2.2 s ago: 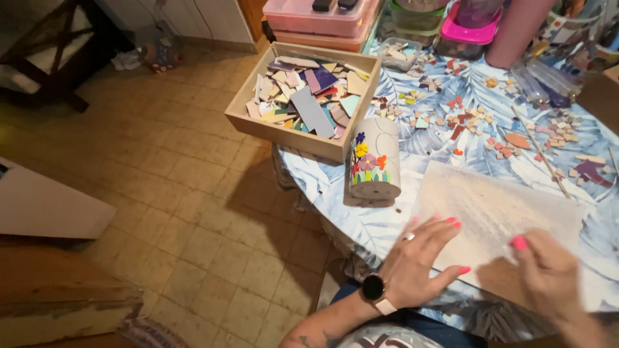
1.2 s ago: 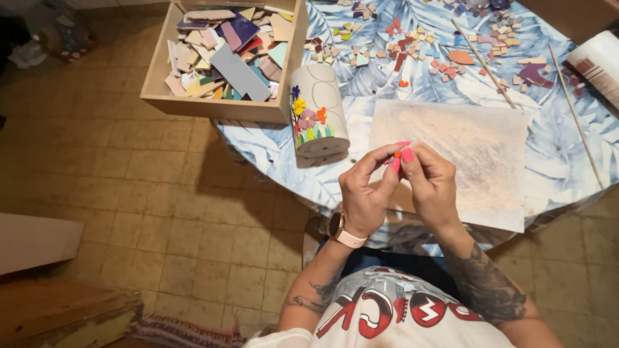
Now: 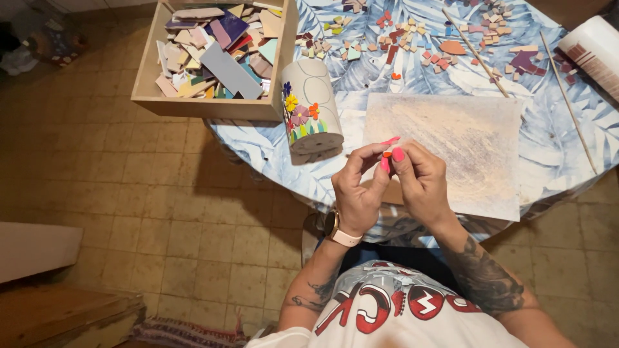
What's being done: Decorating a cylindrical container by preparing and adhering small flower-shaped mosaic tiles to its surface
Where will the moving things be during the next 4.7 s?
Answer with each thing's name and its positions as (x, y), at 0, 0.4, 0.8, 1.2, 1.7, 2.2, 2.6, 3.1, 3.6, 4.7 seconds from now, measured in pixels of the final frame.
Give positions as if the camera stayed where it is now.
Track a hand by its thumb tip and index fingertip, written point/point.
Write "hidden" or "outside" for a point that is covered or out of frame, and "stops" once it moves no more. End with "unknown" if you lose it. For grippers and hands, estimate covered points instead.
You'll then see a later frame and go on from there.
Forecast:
left hand: (387, 162)/(386, 148) (390, 161)/(388, 147) (392, 162)/(391, 151) (396, 166)/(399, 155) (387, 172)/(378, 150) (415, 232)/(412, 198) (413, 236)/(412, 196) (409, 236)/(406, 199) (409, 236)/(408, 197) (408, 198)/(418, 175)
right hand: (395, 148)/(385, 167) (397, 147)/(384, 165) (395, 150)/(382, 165) (400, 158)/(387, 167) (395, 157)/(389, 172) (389, 157)/(396, 156) (406, 172)/(416, 177) (404, 176)/(400, 172) (377, 148)/(390, 151) (429, 168)/(422, 182)

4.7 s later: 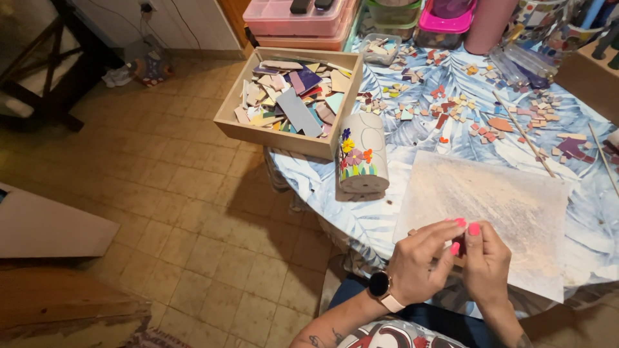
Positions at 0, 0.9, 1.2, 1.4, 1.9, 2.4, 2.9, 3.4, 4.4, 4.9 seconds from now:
left hand: (451, 246)/(463, 226) (451, 241)/(456, 229) (451, 241)/(457, 231) (451, 242)/(457, 232) (448, 276)/(443, 247) (447, 284)/(445, 248) (443, 284)/(442, 248) (444, 285)/(444, 248) (434, 187)/(423, 153) (432, 189)/(421, 157)
right hand: (471, 227)/(462, 239) (466, 231)/(459, 251) (461, 234)/(454, 253) (460, 234)/(455, 254) (441, 213)/(452, 215) (492, 230)/(497, 232) (464, 227)/(460, 227) (424, 218)/(427, 217) (427, 153)/(432, 176) (425, 154)/(432, 179)

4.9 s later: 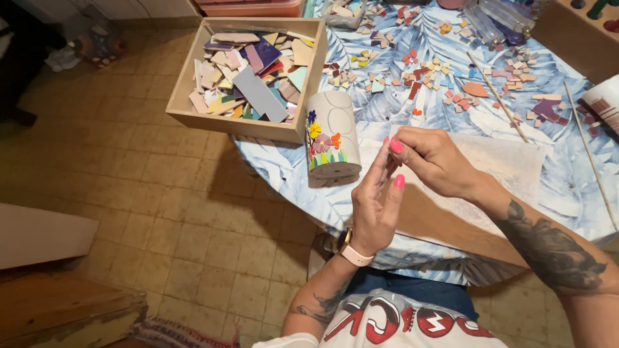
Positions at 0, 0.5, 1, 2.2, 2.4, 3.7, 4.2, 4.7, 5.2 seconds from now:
small orange petal tile: hidden (392, 153) (391, 158) hidden hidden (335, 122) (339, 126) stops
left hand: (399, 181)/(388, 144) (399, 184)/(386, 145) (396, 188)/(384, 149) (380, 181)/(388, 165) (377, 185)/(385, 171) (299, 166)/(299, 153) (330, 168)/(301, 146) stops
right hand: (391, 142)/(400, 168) (396, 141)/(400, 168) (391, 150)/(395, 173) (388, 169)/(397, 162) (390, 172)/(383, 178) (337, 117)/(329, 109) (341, 93)/(337, 103) (337, 93)/(337, 105) (333, 92)/(335, 105)

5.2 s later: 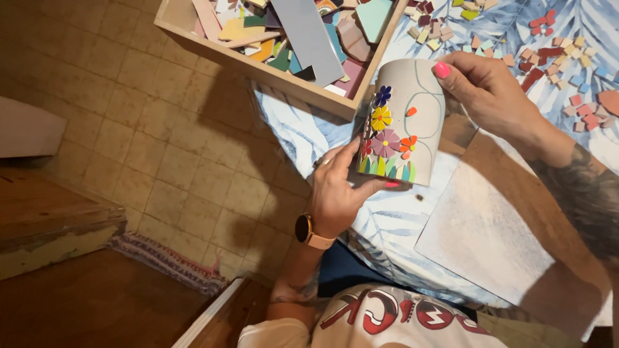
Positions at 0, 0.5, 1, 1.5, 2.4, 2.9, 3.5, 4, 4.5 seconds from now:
small orange petal tile: (411, 112) (411, 112) (412, 116) (413, 160) (410, 159) (408, 156) (407, 155) stops
right hand: (435, 69)/(425, 86) (447, 75)/(444, 57) (423, 116)/(419, 106) (416, 159)/(423, 152) stops

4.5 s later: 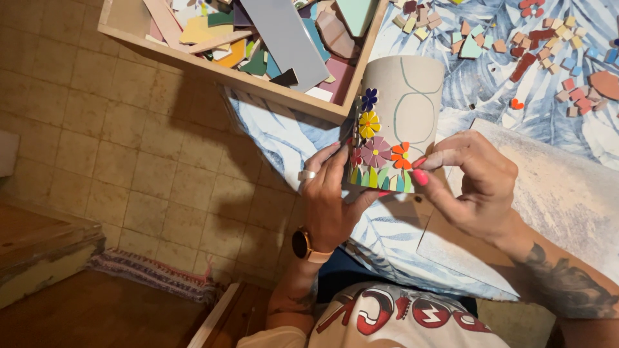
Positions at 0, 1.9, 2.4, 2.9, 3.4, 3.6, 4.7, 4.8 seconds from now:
thin wooden stick: hidden outside (613, 98) (591, 110) (560, 127) (515, 121) (520, 103) (521, 103)
left hand: (379, 192)/(348, 145) (354, 225)/(326, 159) (337, 266)/(336, 189) (369, 272)/(353, 184) (401, 248)/(391, 162) (401, 237)/(392, 159) (395, 235)/(385, 156) (396, 234)/(385, 157)
right hand: (418, 168)/(424, 165) outside unknown

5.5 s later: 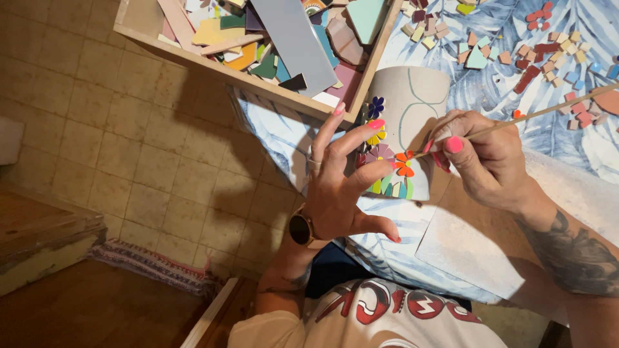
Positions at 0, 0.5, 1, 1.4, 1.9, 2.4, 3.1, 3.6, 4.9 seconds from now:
thin wooden stick: (522, 118) (523, 117) (524, 117) (524, 117) (524, 120) (527, 118) (529, 118) (527, 128) (525, 133)
left hand: (397, 241)/(389, 167) (399, 243)/(394, 171) (400, 243)/(394, 170) (401, 243)/(396, 170) (402, 242)/(394, 169) (400, 241)/(395, 168) (402, 239)/(391, 164) (405, 235)/(392, 163) (395, 251)/(389, 183)
right hand: (449, 140)/(437, 150) (456, 138)/(437, 142) (459, 137)/(440, 144) (457, 140)/(436, 147) (458, 139)/(441, 141) (460, 133)/(443, 145) (459, 136)/(441, 148) (455, 142)/(435, 146) (462, 149)/(446, 161)

